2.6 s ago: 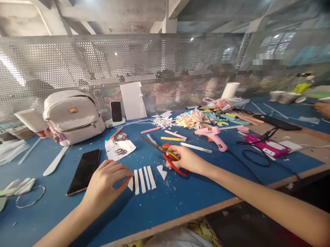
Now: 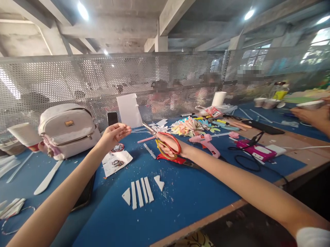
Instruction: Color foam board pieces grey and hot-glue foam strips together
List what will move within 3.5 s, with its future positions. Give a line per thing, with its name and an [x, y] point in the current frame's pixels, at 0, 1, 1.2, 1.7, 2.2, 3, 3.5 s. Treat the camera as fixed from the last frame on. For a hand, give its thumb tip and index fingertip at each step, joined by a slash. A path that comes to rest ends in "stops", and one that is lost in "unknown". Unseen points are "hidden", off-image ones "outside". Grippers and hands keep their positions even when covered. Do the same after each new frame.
red and yellow handled scissors: [160, 139] [177, 166] stops
left hand: [124, 123]/[127, 122] [114, 125]/[116, 124] [112, 125]/[114, 124] [122, 130]/[122, 129] [124, 174]/[129, 177] [129, 177]/[135, 179] [129, 175]/[135, 178]
right hand: [154, 132]/[164, 147] [125, 146]/[125, 143] [128, 124]/[129, 121] [132, 128]/[132, 130] [163, 191]/[152, 171] [151, 176]/[148, 172] [151, 177]/[152, 178]

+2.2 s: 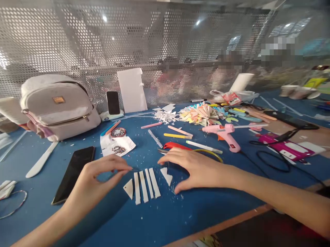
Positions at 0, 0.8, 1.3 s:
left hand: [126, 169]/[133, 172] [133, 170]/[140, 174] [133, 168]/[140, 172]
right hand: [174, 189]/[160, 165] [159, 171]/[156, 167] [159, 171]/[161, 174]

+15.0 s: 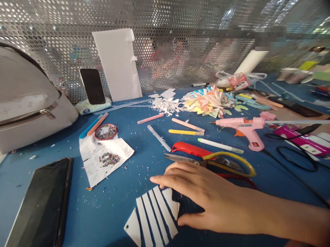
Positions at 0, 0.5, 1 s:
white notched foam fish-tail piece: [172, 203] [170, 201] [176, 215]
right hand: [179, 220]/[154, 182] [176, 226]/[171, 229] [172, 203]/[170, 214]

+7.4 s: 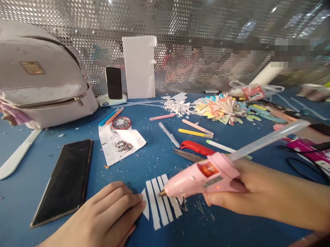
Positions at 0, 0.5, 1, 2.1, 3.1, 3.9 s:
pink hot glue gun: [204, 178] [177, 182] [176, 184] stops
left hand: [135, 218]/[146, 205] [136, 219]/[146, 204] [135, 221]/[146, 204] [130, 222]/[146, 204] stops
right hand: [198, 196]/[194, 203] [181, 201]/[157, 187] [183, 201]/[165, 192] [187, 200]/[183, 203] [181, 205]/[154, 189] [180, 202]/[155, 192]

